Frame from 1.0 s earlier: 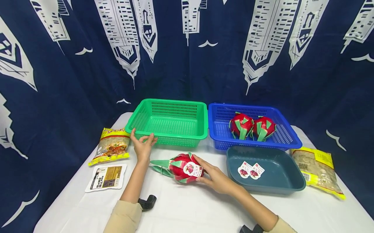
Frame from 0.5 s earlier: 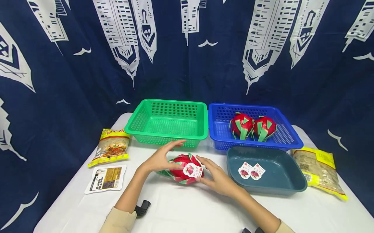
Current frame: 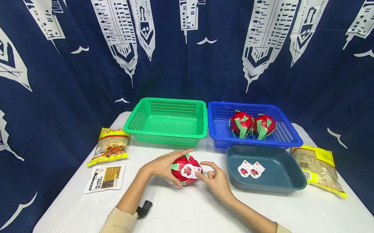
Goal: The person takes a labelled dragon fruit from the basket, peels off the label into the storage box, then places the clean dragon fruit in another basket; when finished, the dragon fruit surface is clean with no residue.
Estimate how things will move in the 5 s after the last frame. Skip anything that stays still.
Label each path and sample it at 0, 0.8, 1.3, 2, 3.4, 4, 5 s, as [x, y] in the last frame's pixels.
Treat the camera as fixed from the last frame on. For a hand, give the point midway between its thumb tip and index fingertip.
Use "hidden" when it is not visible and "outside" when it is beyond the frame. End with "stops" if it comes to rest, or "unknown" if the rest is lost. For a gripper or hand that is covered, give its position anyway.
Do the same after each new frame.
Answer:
red dragon fruit with green leaves: [184, 170] [185, 168] [187, 166] [186, 166] [187, 165] [187, 165] [197, 150]
white dragon fruit label sticker: [191, 172] [193, 169] [216, 157] [270, 172] [266, 171] stops
left hand: [191, 167] [193, 167] [193, 166] [192, 165] [192, 164] [193, 164] [201, 149]
right hand: [202, 168] [205, 167] [229, 156] [274, 163] [266, 171] [266, 171] [292, 129]

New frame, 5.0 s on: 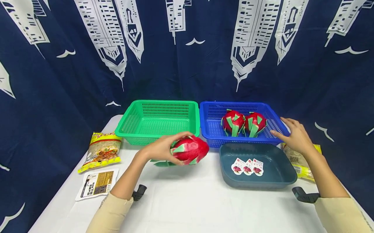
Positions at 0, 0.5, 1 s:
red dragon fruit with green leaves: [189, 150] [240, 106] [250, 125]
left hand: [193, 149] [242, 107] [252, 125]
right hand: [280, 125] [280, 132] [282, 134]

